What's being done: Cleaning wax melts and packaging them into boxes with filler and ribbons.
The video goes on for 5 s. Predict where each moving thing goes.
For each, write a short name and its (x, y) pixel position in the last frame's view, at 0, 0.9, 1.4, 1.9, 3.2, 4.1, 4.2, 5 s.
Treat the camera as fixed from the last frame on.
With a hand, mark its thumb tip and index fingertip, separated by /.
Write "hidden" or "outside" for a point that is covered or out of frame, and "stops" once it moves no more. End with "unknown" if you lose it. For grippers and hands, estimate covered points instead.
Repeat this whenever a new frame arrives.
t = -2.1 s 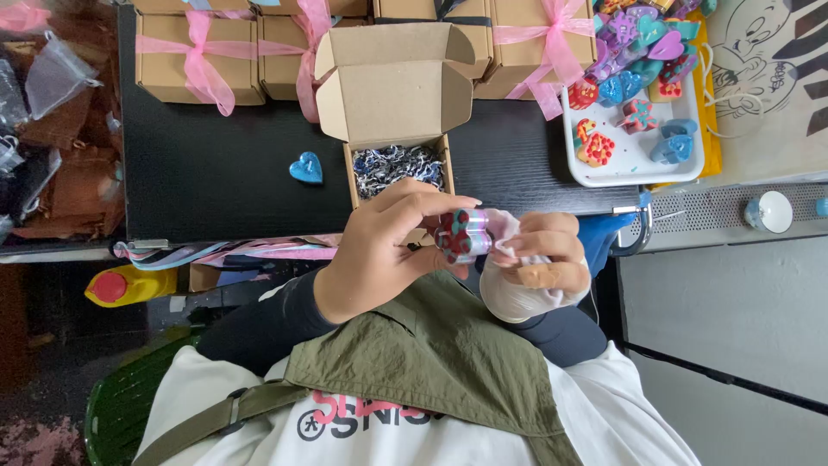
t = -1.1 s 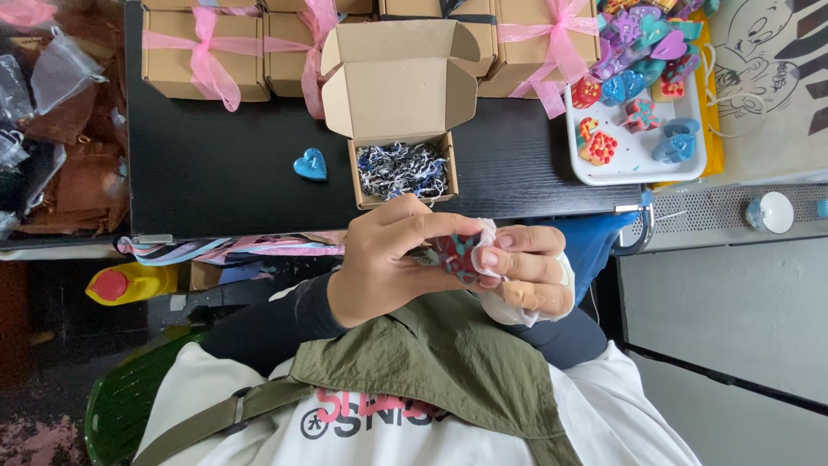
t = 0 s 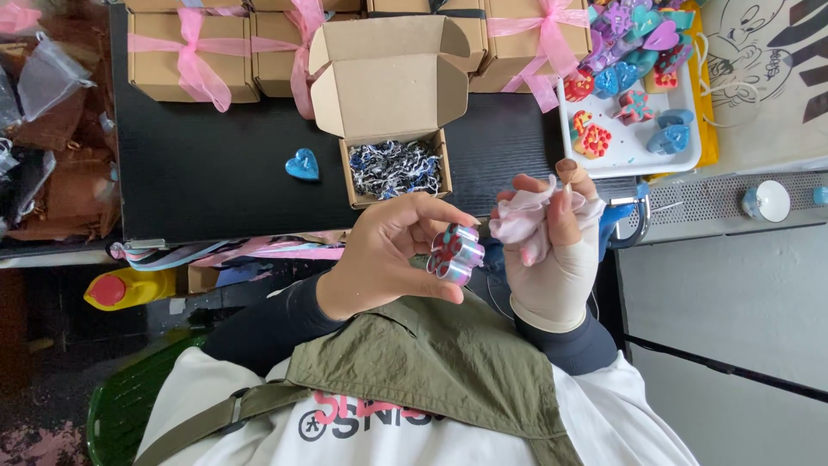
flower-shaped layered wax melt: (455, 254) (442, 260) (463, 246) (451, 243) (448, 244) (433, 237) (429, 235) (432, 242)
pale pink wiping cloth: (530, 216) (544, 247) (632, 201) (699, 166) (658, 164) (469, 262) (471, 263) (534, 233)
left hand: (455, 298)/(466, 224) (452, 279)/(458, 248) (459, 259)/(467, 240) (443, 255)/(454, 236) (448, 273)/(461, 227) (455, 267)/(442, 209) (452, 263)/(435, 209) (457, 273)/(435, 214)
right hand: (568, 199)/(569, 166) (465, 268)/(487, 267) (484, 281)/(498, 276) (665, 145)/(707, 136) (632, 180)/(663, 122) (450, 258)/(452, 250) (449, 256)/(450, 250) (518, 237)/(556, 231)

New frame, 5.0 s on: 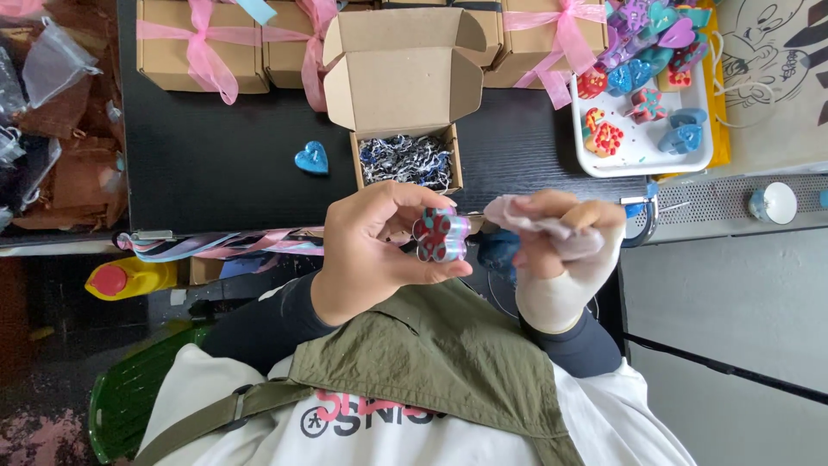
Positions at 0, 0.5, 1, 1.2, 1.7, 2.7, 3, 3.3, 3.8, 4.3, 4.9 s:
flower-shaped layered wax melt: (440, 234) (445, 234) (435, 242) (436, 235) (445, 239) (443, 237) (442, 242) (443, 245) (451, 241) (462, 258) (448, 234)
pale pink wiping cloth: (543, 227) (518, 205) (467, 234) (471, 236) (512, 221) (549, 219) (467, 233) (519, 254) (510, 263) (544, 207) (505, 234)
left hand: (465, 266)/(444, 206) (447, 286)/(448, 208) (454, 280)/(440, 218) (465, 275)/(440, 214) (467, 270)/(443, 212) (462, 258)/(443, 211) (466, 276)/(447, 217) (460, 286)/(445, 223) (458, 260)/(453, 209) (482, 287)/(472, 232) (474, 290)/(473, 185)
right hand: (526, 231)/(566, 225) (516, 214)/(550, 190) (447, 251)/(484, 235) (448, 252)/(481, 240) (528, 213)/(535, 184) (535, 203)/(564, 203) (452, 252)/(465, 258) (529, 244)/(512, 235) (470, 281)/(537, 227) (504, 183)/(555, 184) (465, 242)/(512, 213)

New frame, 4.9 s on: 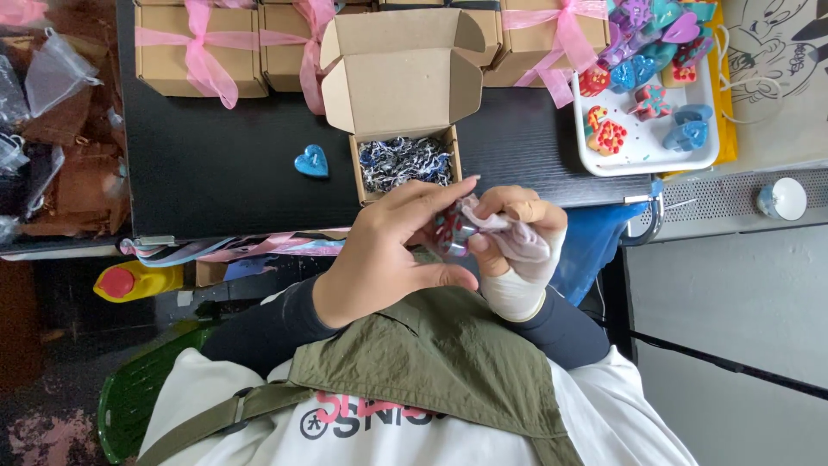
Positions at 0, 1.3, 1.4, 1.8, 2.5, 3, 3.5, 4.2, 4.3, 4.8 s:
flower-shaped layered wax melt: (449, 233) (442, 232) (445, 235) (444, 234) (465, 258) (469, 241) (398, 218) (276, 177) stops
pale pink wiping cloth: (507, 233) (531, 213) (553, 202) (539, 217) (531, 244) (683, 190) (691, 153) (691, 144) (692, 145) (692, 171)
blue heart wax melt: (693, 133) (693, 133) (693, 133) (693, 133) (693, 133) (693, 133) (693, 133) (714, 127) (712, 126) (703, 138)
left hand: (475, 290)/(473, 184) (465, 261)/(439, 201) (466, 257)/(445, 206) (468, 272)/(461, 200) (462, 264)/(482, 235) (477, 279)/(481, 203) (410, 251)/(403, 190) (302, 192)/(259, 167) (303, 193)/(260, 167) (275, 183)/(217, 145)
right hand: (466, 241)/(514, 212) (525, 208)/(534, 168) (555, 198)/(567, 156) (492, 219)/(568, 194) (482, 255)/(522, 220) (634, 158)/(680, 152) (663, 135)/(693, 119) (668, 147)/(727, 104) (660, 146)/(723, 106) (638, 157)/(716, 116)

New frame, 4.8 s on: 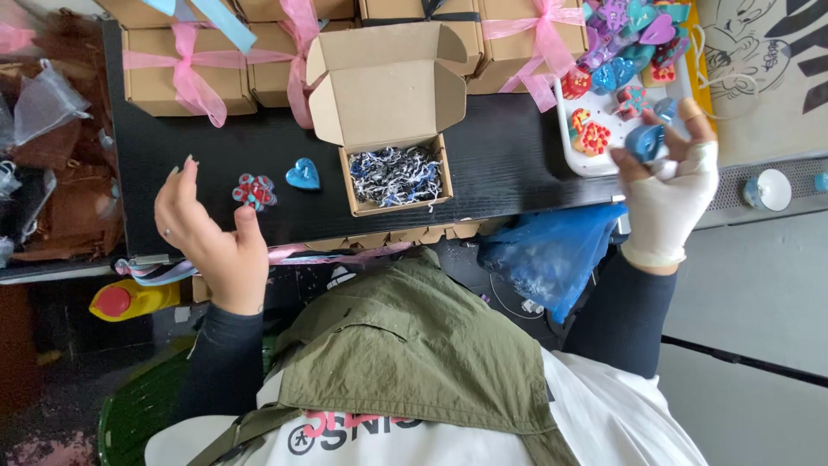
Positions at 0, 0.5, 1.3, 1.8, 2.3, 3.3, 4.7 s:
pale pink wiping cloth: (664, 168) (450, 252) (430, 219) (456, 236) (429, 261) (429, 247) (526, 129)
blue heart wax melt: (644, 142) (414, 277) (391, 234) (405, 241) (377, 234) (408, 261) (251, 216)
left hand: (255, 203)/(196, 169) (405, 277)/(432, 263) (404, 247)/(396, 180) (403, 272)/(401, 209) (402, 247)/(381, 201) (419, 280)/(428, 233) (248, 201)/(229, 196)
right hand: (611, 157)/(682, 114) (434, 279)/(394, 238) (426, 228)/(457, 173) (426, 242)/(453, 202) (430, 229)/(403, 222) (433, 267)/(391, 208) (495, 147)/(510, 123)

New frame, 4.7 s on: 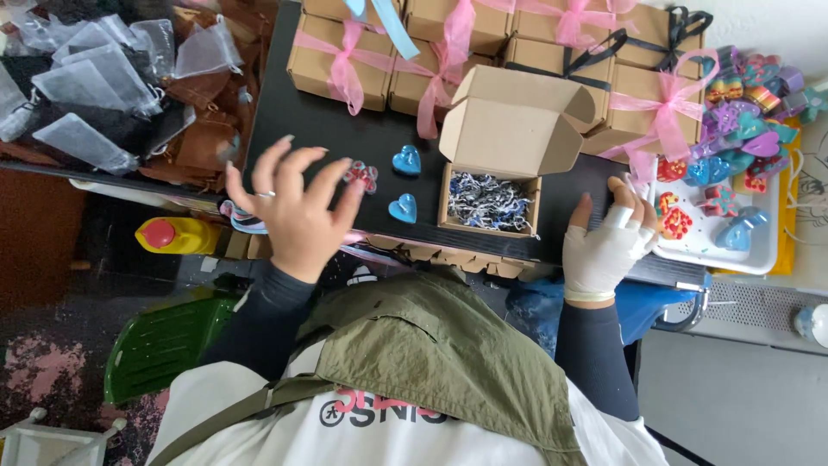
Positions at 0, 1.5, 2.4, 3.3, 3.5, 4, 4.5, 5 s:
pale pink wiping cloth: (637, 192) (647, 186) (650, 184) (610, 186) stops
black organza bag: hidden hidden (154, 102) (333, 171) (415, 205) (497, 216) (423, 281) (407, 298)
sheer white organza bags: (84, 142) (73, 124) (93, 113) (319, 197) (375, 222) (335, 201) (385, 225) (371, 238)
left hand: (363, 180)/(347, 170) (113, 117)/(12, 99) (114, 113)/(112, 102) (293, 162)/(292, 180) (371, 191)/(367, 201) (310, 160)/(322, 155) (421, 239)/(426, 229) (399, 267)/(388, 248)
right hand: (586, 199)/(611, 182) (620, 187)/(625, 181) (625, 185)/(629, 179) (502, 222)/(533, 212) (428, 244)/(463, 199) (491, 219)/(533, 182) (436, 264)/(460, 202) (416, 286)/(425, 247)

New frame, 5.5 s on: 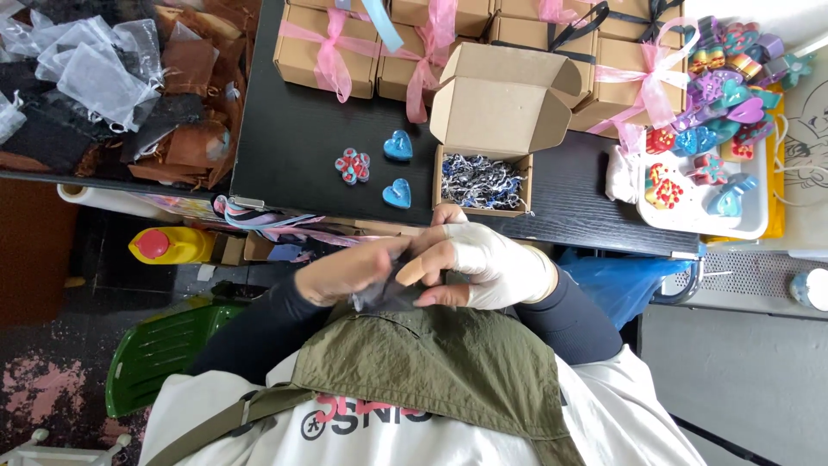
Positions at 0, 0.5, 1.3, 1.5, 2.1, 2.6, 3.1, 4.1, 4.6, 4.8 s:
flower-shaped layered wax melt: (352, 166) (352, 166) (352, 166) (352, 166) (352, 166) (327, 153) (400, 257) (491, 218) (488, 219) (484, 244)
black organza bag: (392, 285) (411, 251) (347, 232) (328, 230) (291, 209) (284, 218) (378, 238) (432, 264) (442, 280) (434, 277)
sheer white organza bags: (362, 302) (371, 296) (337, 287) (325, 288) (297, 260) hidden hidden (404, 242) (411, 252) hidden
left hand: (398, 263)/(426, 258) (432, 295)/(442, 264) (383, 257)/(378, 236) (365, 252)/(359, 232) (337, 222)/(315, 200) (318, 220)/(287, 201) (409, 267)/(395, 219) (432, 268)/(442, 204) (434, 272)/(430, 250) (428, 267)/(424, 244)
right hand: (424, 310)/(422, 282) (506, 231)/(547, 200) (506, 221)/(533, 200) (504, 223)/(525, 200) (420, 213)/(433, 197) (351, 170)/(345, 134) (435, 280)/(450, 228) (481, 232)/(524, 190) (488, 253)/(517, 186) (486, 283)/(509, 205)

